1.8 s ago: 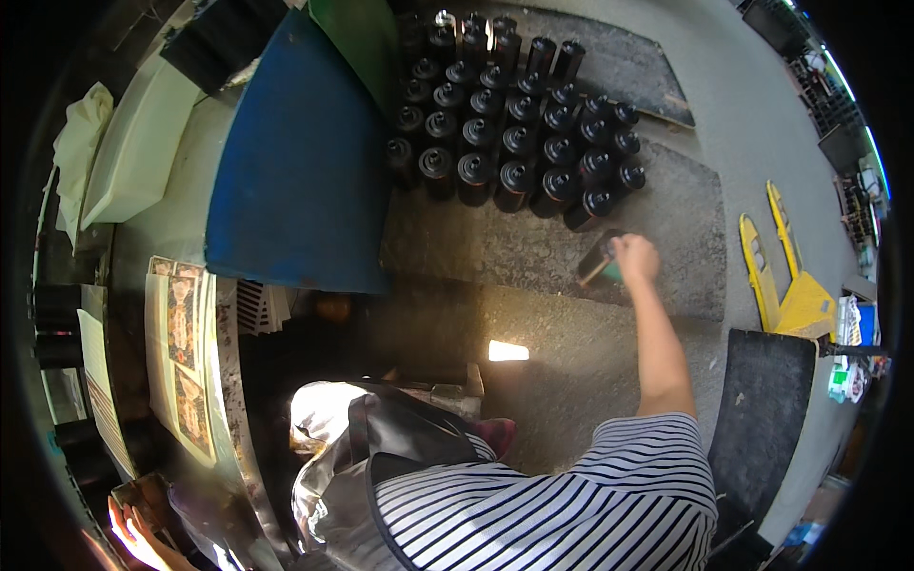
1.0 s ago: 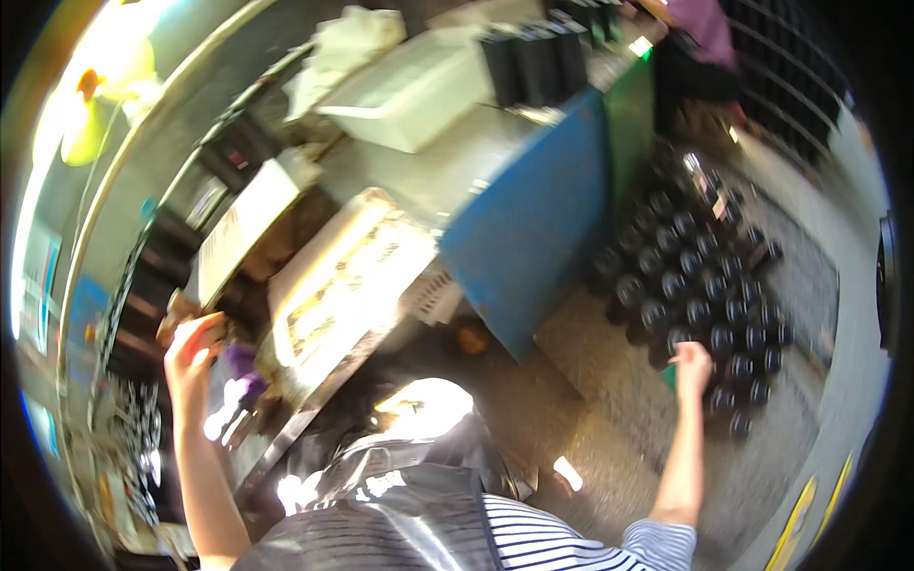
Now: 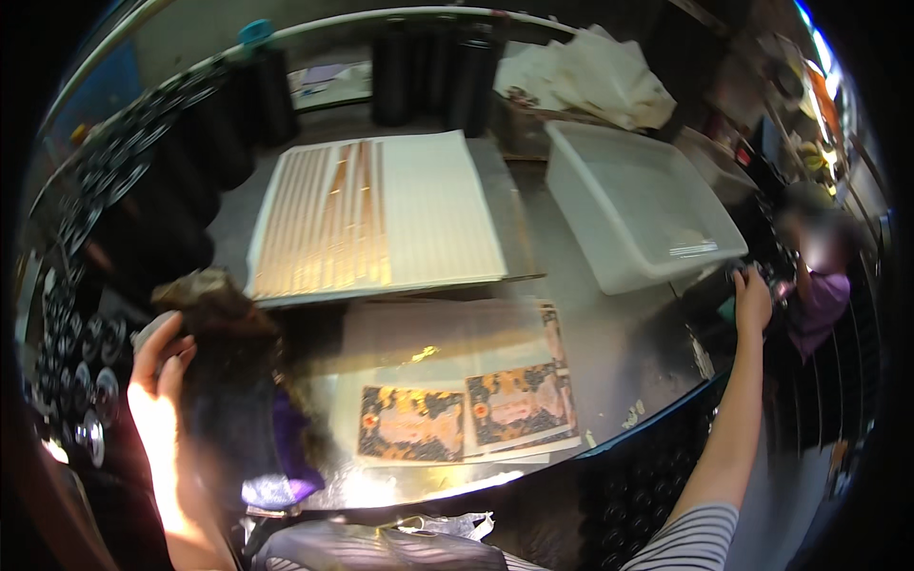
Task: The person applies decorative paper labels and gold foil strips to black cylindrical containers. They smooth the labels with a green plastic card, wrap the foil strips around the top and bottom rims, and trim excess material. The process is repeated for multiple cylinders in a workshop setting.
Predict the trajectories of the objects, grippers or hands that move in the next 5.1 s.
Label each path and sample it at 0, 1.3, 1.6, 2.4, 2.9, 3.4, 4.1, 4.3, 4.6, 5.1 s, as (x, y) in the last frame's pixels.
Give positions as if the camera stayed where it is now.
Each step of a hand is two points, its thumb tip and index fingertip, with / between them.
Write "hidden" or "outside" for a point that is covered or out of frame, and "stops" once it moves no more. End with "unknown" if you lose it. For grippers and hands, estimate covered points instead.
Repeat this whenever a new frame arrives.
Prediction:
black cylindrical bottle: (717, 291) (223, 399) (211, 408) (219, 400) (196, 399) (205, 397) stops
ornate printed label: (514, 404) (502, 350) (502, 350) (451, 375) (183, 511) (173, 414) (176, 394) (177, 396) (217, 394) (224, 400)
green plastic card: (727, 308) (531, 397) (526, 330) (501, 449) outside (240, 437) (244, 416) (251, 436) (292, 525) (292, 534)
left hand: (172, 358)/(172, 321) (177, 383)/(205, 355) (166, 402)/(181, 358) (202, 410)/(167, 328) (152, 456)/(186, 435) (149, 352)/(171, 369) (155, 331)/(167, 349) (147, 351)/(172, 372) (206, 459)/(202, 453) (215, 464)/(211, 464)
right hand: (741, 271)/(748, 275) (519, 347)/(495, 324) (487, 320)/(496, 278) (503, 355)/(503, 346) (179, 487)/(189, 473) (218, 357)/(228, 359) (223, 330)/(232, 338) (223, 346)/(241, 366) (268, 465)/(273, 460) (266, 474)/(276, 475)

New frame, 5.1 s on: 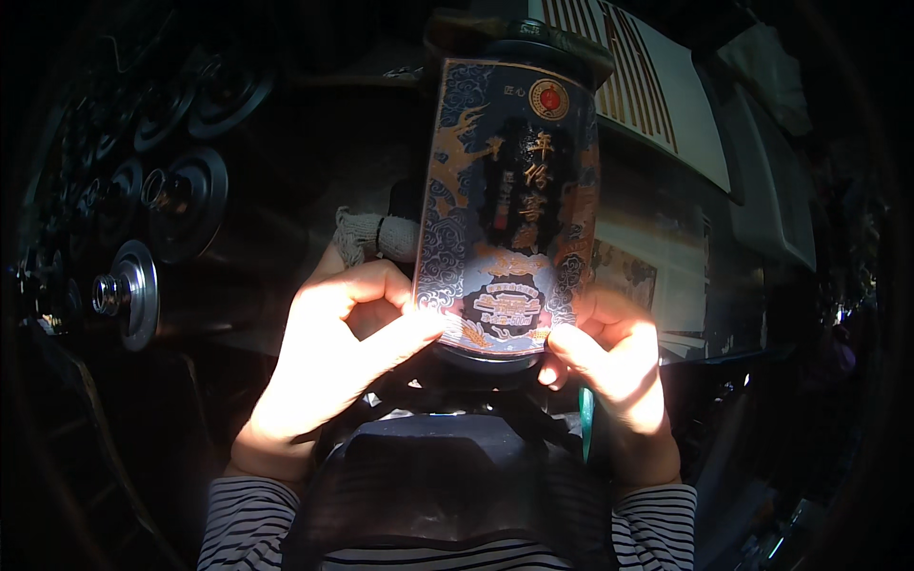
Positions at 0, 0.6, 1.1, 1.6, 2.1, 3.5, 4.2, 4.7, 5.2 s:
black cylindrical bottle: (511, 211) (513, 201) (510, 194) (512, 192) (499, 205) (538, 212) (497, 205) (501, 207) (446, 222)
ornate printed label: (511, 211) (513, 207) (510, 202) (512, 201) (498, 212) (562, 221) (539, 205) (546, 179) (471, 227)
green plastic card: (587, 418) (575, 339) (581, 317) (587, 312) (591, 339) (629, 313) (624, 270) (468, 304) (503, 65)
left hand: (438, 317)/(421, 317) (489, 215)/(441, 95) (499, 183)/(421, 85) (503, 177)/(422, 82) (424, 354)/(426, 139) (473, 363)/(442, 220) (534, 348)/(469, 125) (374, 308)/(392, 230) (417, 358)/(358, 230)
right hand: (543, 333)/(556, 334) (553, 247)/(607, 127) (535, 252)/(580, 114) (551, 256)/(578, 112) (536, 360)/(577, 136) (622, 258)/(599, 154) (635, 259)/(641, 186) (555, 275)/(538, 235) (519, 144)/(519, 86)

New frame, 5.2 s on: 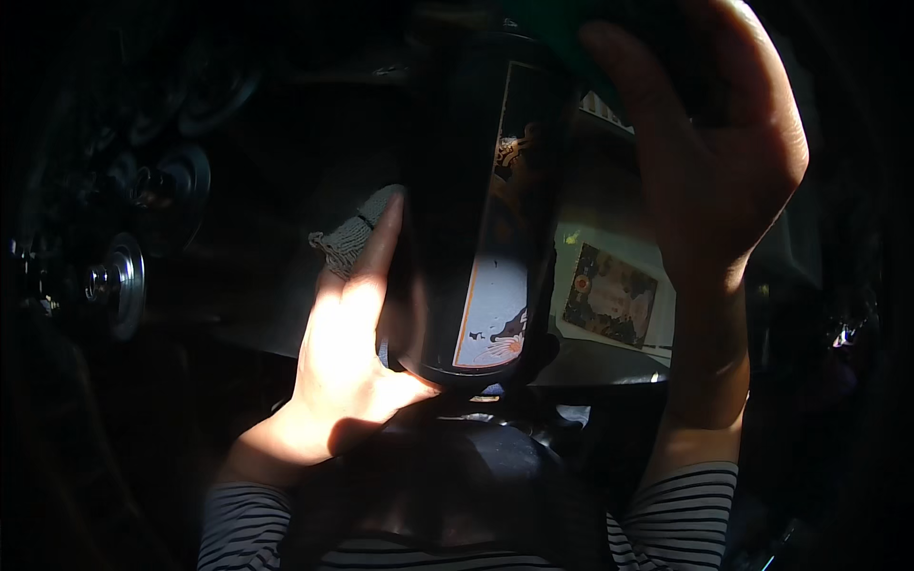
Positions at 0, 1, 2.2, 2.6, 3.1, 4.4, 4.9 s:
black cylindrical bottle: (483, 214) (537, 208) (475, 204) (484, 195) (482, 198) (529, 135) (529, 135)
ornate printed label: (510, 221) (553, 212) (475, 206) (486, 200) (490, 197) (591, 133) (591, 133)
green plastic card: (586, 36) (597, 395) (571, 75) (644, 38) (583, 161) (687, 216) (716, 248)
gold foil strip: (686, 90) (686, 90) (686, 90) (686, 90) (686, 90) (686, 90) (685, 142)
left hand: (443, 364)/(384, 219) (475, 380)/(417, 220) (467, 350)/(418, 237) (464, 346)/(425, 238) (462, 340)/(404, 229) (366, 242)/(383, 169) (687, 292)/(672, 250)
right hand: (592, 126)/(608, 58) (569, 422)/(561, 422) (624, 135)/(627, 64) (640, 105)/(654, 55) (610, 219)/(603, 190) (681, 163)/(686, 142) (718, 257)/(728, 240)

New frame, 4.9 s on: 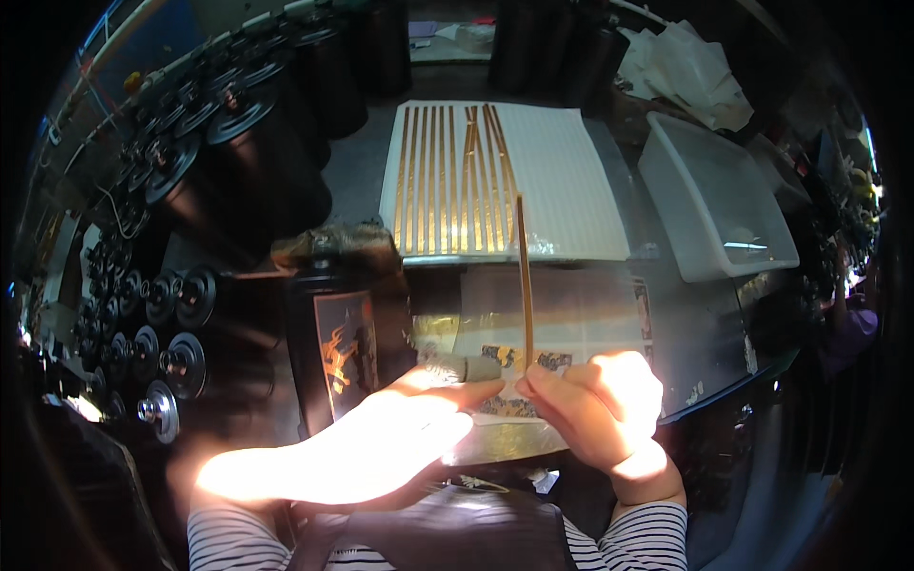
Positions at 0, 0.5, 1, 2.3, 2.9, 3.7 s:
black cylindrical bottle: (347, 357) (347, 357) (347, 357) (326, 342) (343, 347) (362, 347)
ornate printed label: (347, 354) (347, 354) (347, 354) (325, 341) (351, 323) hidden
green plastic card: (551, 380) (528, 450) (426, 411) (419, 336) (427, 337) (445, 338)
gold foil strip: (524, 285) (425, 399) (367, 356) (363, 288) (362, 284) (371, 281)
left hand: (467, 434)/(488, 394) (380, 426)/(386, 411) (344, 369)/(338, 355) (312, 272)/(317, 248) (364, 351)/(326, 272) (385, 349)/(411, 292)
right hand: (540, 392)/(533, 383) (455, 402)/(460, 385) (392, 360)/(389, 342) (383, 282)/(403, 282) (385, 280)/(408, 281) (404, 242)/(416, 272)

